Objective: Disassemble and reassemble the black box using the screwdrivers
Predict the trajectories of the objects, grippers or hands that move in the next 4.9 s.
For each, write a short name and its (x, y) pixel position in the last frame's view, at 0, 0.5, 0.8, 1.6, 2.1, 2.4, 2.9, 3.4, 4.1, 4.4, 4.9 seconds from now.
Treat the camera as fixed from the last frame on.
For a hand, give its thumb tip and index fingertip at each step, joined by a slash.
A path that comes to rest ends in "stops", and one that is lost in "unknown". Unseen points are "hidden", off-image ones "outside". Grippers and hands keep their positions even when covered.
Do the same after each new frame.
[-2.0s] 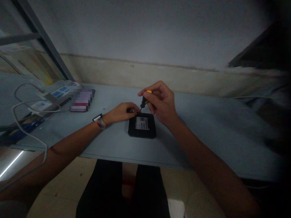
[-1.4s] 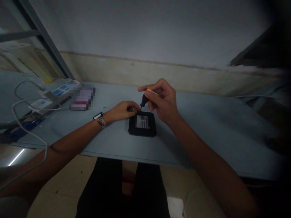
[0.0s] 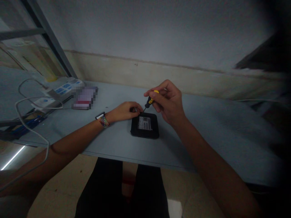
black and yellow screwdriver: (149, 102) (147, 102) (148, 102) (147, 101) (155, 99) (154, 96) (141, 93) (145, 94) stops
left hand: (139, 114)/(142, 113) (139, 114)/(142, 113) (138, 114)/(142, 113) (138, 114)/(142, 113) (138, 114)/(143, 113) (139, 113)/(142, 113) (143, 114)/(142, 113) (122, 108)/(126, 109) (104, 106)/(106, 107) (105, 107)/(106, 107) (105, 107)/(104, 108)
right hand: (148, 91)/(155, 94) (147, 94)/(152, 95) (151, 90)/(150, 89) (151, 90)/(150, 91) (162, 83)/(166, 87) (165, 79)/(167, 85) (156, 85)/(158, 90) (156, 90)/(158, 90) stops

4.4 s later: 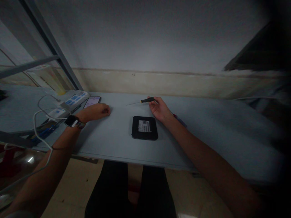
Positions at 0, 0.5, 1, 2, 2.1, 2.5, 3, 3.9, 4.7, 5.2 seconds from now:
black and yellow screwdriver: (143, 101) (143, 101) (143, 101) (146, 102) (146, 102) (146, 102) (146, 102) (145, 101) (154, 102) (144, 109)
left hand: (108, 114)/(109, 114) (108, 114)/(107, 115) (108, 116)/(107, 115) (130, 112)/(129, 111) (130, 112)/(130, 111) (130, 112)/(129, 111) (129, 112)/(129, 111) (130, 113)/(129, 111) (138, 114)/(136, 114) (147, 123)/(149, 121)
right hand: (153, 97)/(155, 96) (152, 97)/(154, 96) (152, 96)/(154, 96) (154, 93)/(155, 95) (153, 93)/(155, 95) (153, 94)/(155, 95) (153, 94)/(154, 95) (152, 98)/(152, 93) (157, 87)/(157, 85) (145, 103)/(144, 98)

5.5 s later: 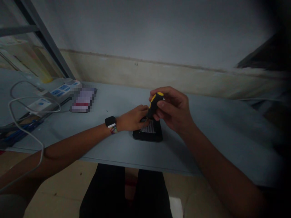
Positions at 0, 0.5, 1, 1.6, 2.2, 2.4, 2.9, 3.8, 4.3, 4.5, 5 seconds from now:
black and yellow screwdriver: (153, 108) (150, 110) (148, 113) (147, 117) (148, 118) (149, 118) (149, 118) (148, 118) (149, 118) (150, 117) (151, 120)
right hand: (154, 101)/(153, 94) (152, 104)/(150, 95) (147, 111)/(147, 102) (148, 111)/(144, 109) (148, 113)/(148, 109) (148, 112)/(146, 104) (149, 113)/(146, 105) (148, 114)/(155, 109) (148, 113)/(156, 109) (150, 110)/(150, 105) (149, 116)/(151, 107)

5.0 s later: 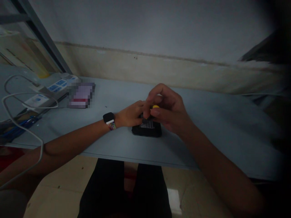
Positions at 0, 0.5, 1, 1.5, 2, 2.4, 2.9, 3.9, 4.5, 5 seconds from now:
black and yellow screwdriver: (150, 114) (147, 114) (149, 115) (149, 116) (149, 116) (145, 115) (146, 116) (144, 114) (147, 113) (144, 115)
left hand: (149, 120)/(154, 118) (150, 119)/(152, 119) (148, 119)/(153, 116) (149, 119)/(155, 115) (151, 120)/(154, 116) (152, 121)/(155, 117) (154, 122)/(157, 115) (153, 123)/(151, 123) (153, 121)/(155, 119) (153, 122)/(154, 117)
right hand: (148, 111)/(150, 102) (146, 112)/(148, 102) (144, 115)/(151, 103) (144, 120)/(151, 106) (145, 120)/(153, 107) (149, 112)/(146, 106) (149, 112)/(147, 107) (148, 108)/(141, 105) (149, 105)/(142, 103) (146, 116)/(147, 108)

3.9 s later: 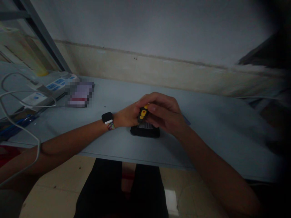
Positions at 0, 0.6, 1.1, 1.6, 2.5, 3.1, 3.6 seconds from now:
left hand: (151, 123)/(149, 124) (152, 121)/(154, 119) (152, 122)/(153, 117) (154, 124)/(156, 117) (151, 119)/(154, 114) (147, 118)/(149, 117) (144, 118)/(149, 117)
right hand: (147, 108)/(139, 105) (147, 105)/(141, 104) (144, 116)/(145, 108) (147, 108)/(142, 107) (135, 119)/(136, 116) (139, 114)/(143, 112) (141, 116)/(138, 112)

